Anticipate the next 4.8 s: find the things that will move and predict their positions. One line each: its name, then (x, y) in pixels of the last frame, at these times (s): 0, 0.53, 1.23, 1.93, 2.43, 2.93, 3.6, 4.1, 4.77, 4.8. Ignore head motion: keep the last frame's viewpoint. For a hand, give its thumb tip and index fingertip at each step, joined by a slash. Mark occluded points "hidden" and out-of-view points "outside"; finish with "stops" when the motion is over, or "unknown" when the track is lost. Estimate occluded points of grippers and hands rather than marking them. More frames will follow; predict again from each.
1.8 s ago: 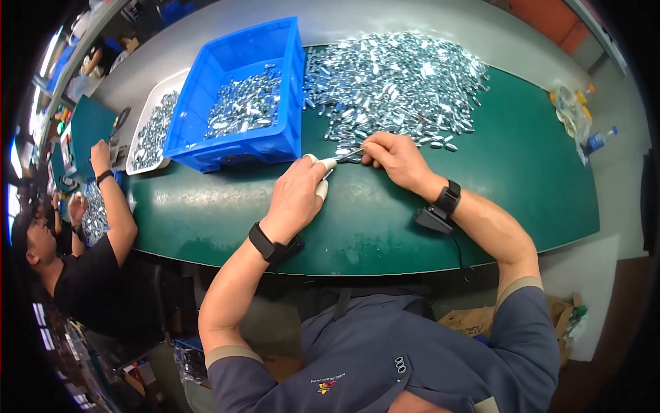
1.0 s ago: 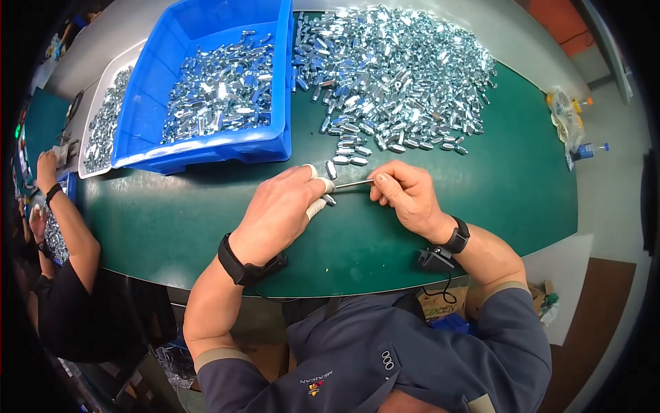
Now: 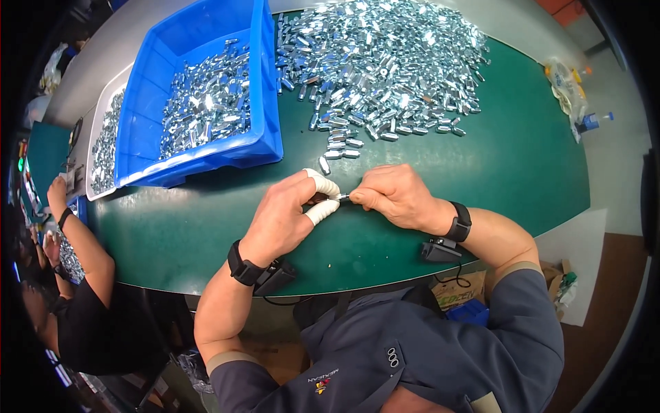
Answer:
thin metal rod tool: (348, 197) (373, 143) (349, 169) (344, 181) (344, 189) (371, 140) (361, 144) (350, 164) (346, 176) (347, 176)
small silver metal sleeve: (336, 198) (271, 168) hidden hidden hidden hidden hidden hidden hidden hidden
small silver metal sleeve: (325, 165) (325, 165) (317, 175) (332, 182) (340, 189) (204, 98) hidden hidden hidden hidden
small silver metal sleeve: hidden hidden hidden hidden hidden hidden (303, 156) (308, 159) (335, 177) (337, 177)
left hand: (331, 206)/(333, 195) (265, 180)/(263, 166) (309, 179)/(312, 167) (325, 192)/(324, 182) (332, 196)/(332, 188) (210, 118)/(206, 95) (308, 174)/(310, 144) (302, 168)/(299, 154) (330, 185)/(329, 174) (332, 186)/(331, 175)
right hand: (354, 194)/(362, 198) (392, 134)/(379, 158) (367, 156)/(367, 171) (354, 175)/(358, 185) (349, 187)/(351, 189) (391, 132)/(378, 156) (381, 137)/(370, 159) (367, 155)/(367, 167) (356, 170)/(358, 184) (357, 170)/(358, 185)

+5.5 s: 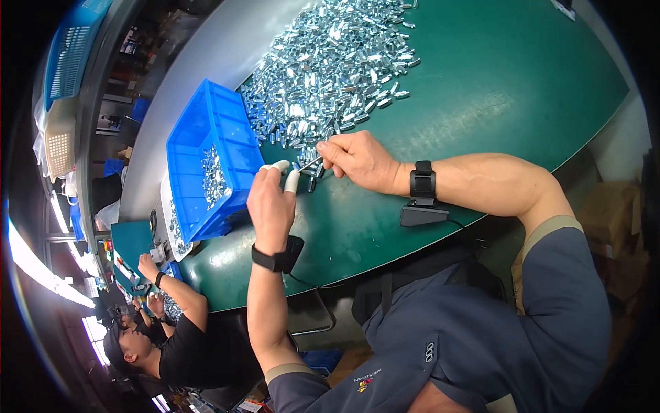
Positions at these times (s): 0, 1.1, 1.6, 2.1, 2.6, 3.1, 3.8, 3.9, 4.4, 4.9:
thin metal rod tool: (312, 162) hidden (315, 153) (313, 167) (310, 183) (313, 186) (321, 164) (313, 161) (319, 178) (323, 141)
small silver metal sleeve: (295, 166) (313, 185) hidden hidden hidden hidden hidden hidden hidden hidden
small silver metal sleeve: hidden hidden (308, 180) (303, 194) (295, 195) (308, 192) hidden hidden hidden hidden
left hand: (290, 176)/(282, 167) (310, 191)/(307, 180) (226, 189)/(217, 175) (303, 201)/(302, 187) (287, 196)/(283, 187) (301, 196)/(296, 189) (314, 193)/(308, 183) (311, 191)/(304, 184) (314, 191)/(307, 185) (251, 202)/(243, 195)
right hand: (320, 146)/(332, 168) (314, 171)/(334, 185) (322, 135)/(332, 161) (318, 152)/(330, 172) (315, 169)/(330, 183) (315, 180)/(330, 193) (323, 149)/(332, 165) (324, 153)/(332, 167) (320, 168)/(337, 183) (331, 127)/(340, 153)

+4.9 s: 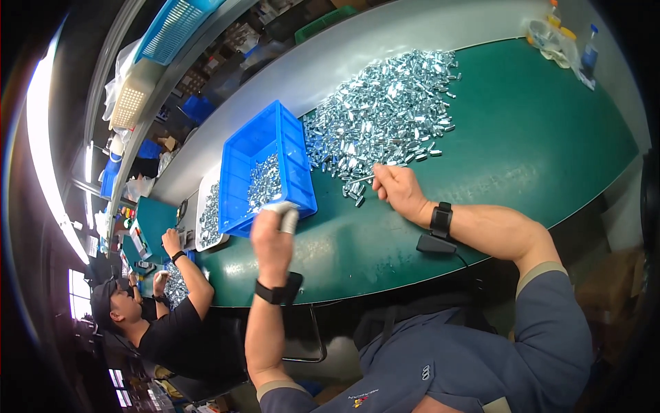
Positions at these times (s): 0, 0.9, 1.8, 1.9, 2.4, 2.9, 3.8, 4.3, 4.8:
thin metal rod tool: (365, 179) (359, 188) (350, 208) (351, 209) (352, 211) (351, 213) (348, 201) (352, 205) (361, 180)
left hand: (295, 212)/(291, 204) (341, 222)/(339, 214) (328, 221)/(327, 211) (327, 221)/(326, 212) (339, 221)/(337, 212) (342, 221)/(341, 212) (332, 215)/(329, 206) (342, 216)/(340, 207) (273, 200)/(267, 189)
right hand: (374, 168)/(376, 192) (368, 176)/(373, 199) (359, 199)/(367, 212) (360, 198)/(367, 212) (356, 201)/(365, 216) (353, 200)/(365, 221) (358, 192)/(366, 204) (356, 196)/(365, 214) (372, 165)/(370, 190)

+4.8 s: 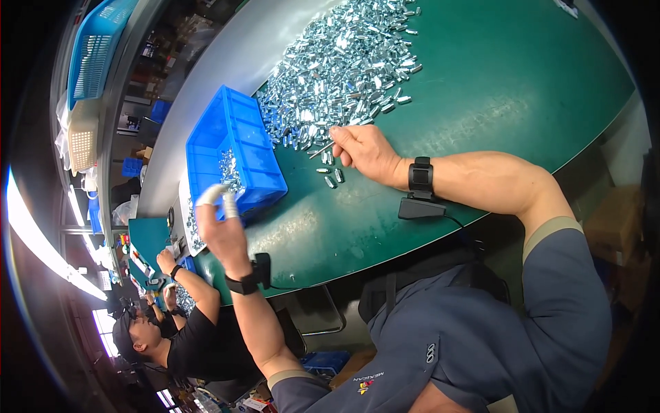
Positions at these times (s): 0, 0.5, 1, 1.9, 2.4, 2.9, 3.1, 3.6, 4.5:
thin metal rod tool: (324, 149) (323, 151) (322, 158) (322, 170) (330, 133) (337, 138) (336, 142) (332, 157) (345, 172)
small silver metal sleeve: (323, 170) (323, 171) (306, 171) (312, 178) hidden hidden hidden hidden hidden
small silver metal sleeve: hidden hidden hidden hidden hidden hidden hidden (316, 170) (334, 182)
left hand: (237, 195)/(226, 185) (318, 178)/(318, 164) (297, 175)/(295, 165) (310, 179)/(303, 174) (287, 167)/(277, 151) (324, 170)/(320, 165) (320, 170)/(316, 162) (318, 175)/(312, 162) (334, 190)/(331, 177)

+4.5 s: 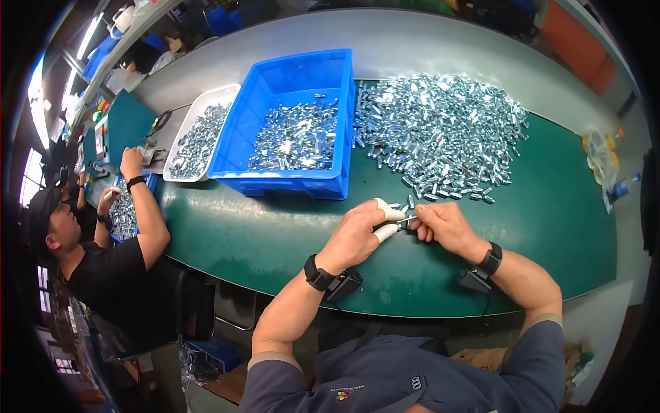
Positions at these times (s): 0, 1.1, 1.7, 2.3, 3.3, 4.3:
thin metal rod tool: (408, 218) (414, 229) (421, 201) (409, 216) (425, 219) (431, 231)
small silver metal sleeve: hidden hidden hidden (382, 199) (409, 221) (416, 232)
left hand: (392, 228)/(400, 216) (405, 235)/(407, 225) (349, 178)/(357, 160) (380, 197)/(381, 185) (411, 221)/(405, 216) (419, 235)/(417, 227)
right hand: (417, 211)/(413, 228) (423, 231)/(420, 236) (438, 199)/(430, 215) (425, 214)/(423, 225) (434, 212)/(431, 231) (440, 227)/(443, 236)

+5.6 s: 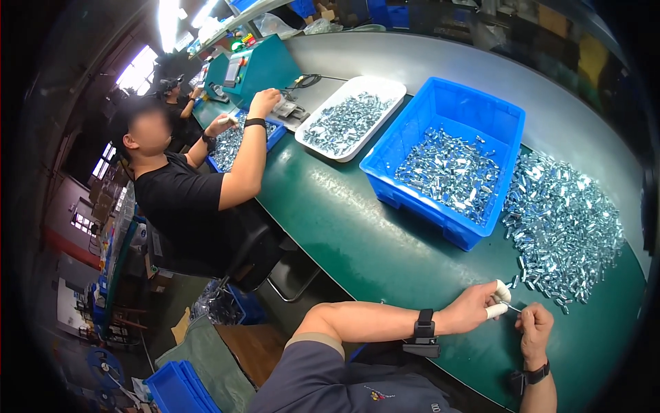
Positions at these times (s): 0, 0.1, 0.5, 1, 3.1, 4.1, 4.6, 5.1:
thin metal rod tool: (515, 309) (515, 309) (517, 308) (535, 285) (518, 298) (507, 302) (514, 299) (520, 288)
left hand: (504, 308)/(506, 301) (505, 308)/(506, 301) (505, 310)/(508, 302) (497, 226)/(500, 214) (490, 293)/(500, 283) (490, 298)/(503, 289) (488, 289)/(501, 283) (480, 275)/(488, 262)
right hand: (526, 309)/(521, 320) (523, 310)/(519, 321) (526, 307)/(521, 316) (547, 289)/(539, 297) (530, 305)/(525, 307) (515, 307)/(513, 308) (523, 305)/(517, 307) (532, 294)/(522, 301)

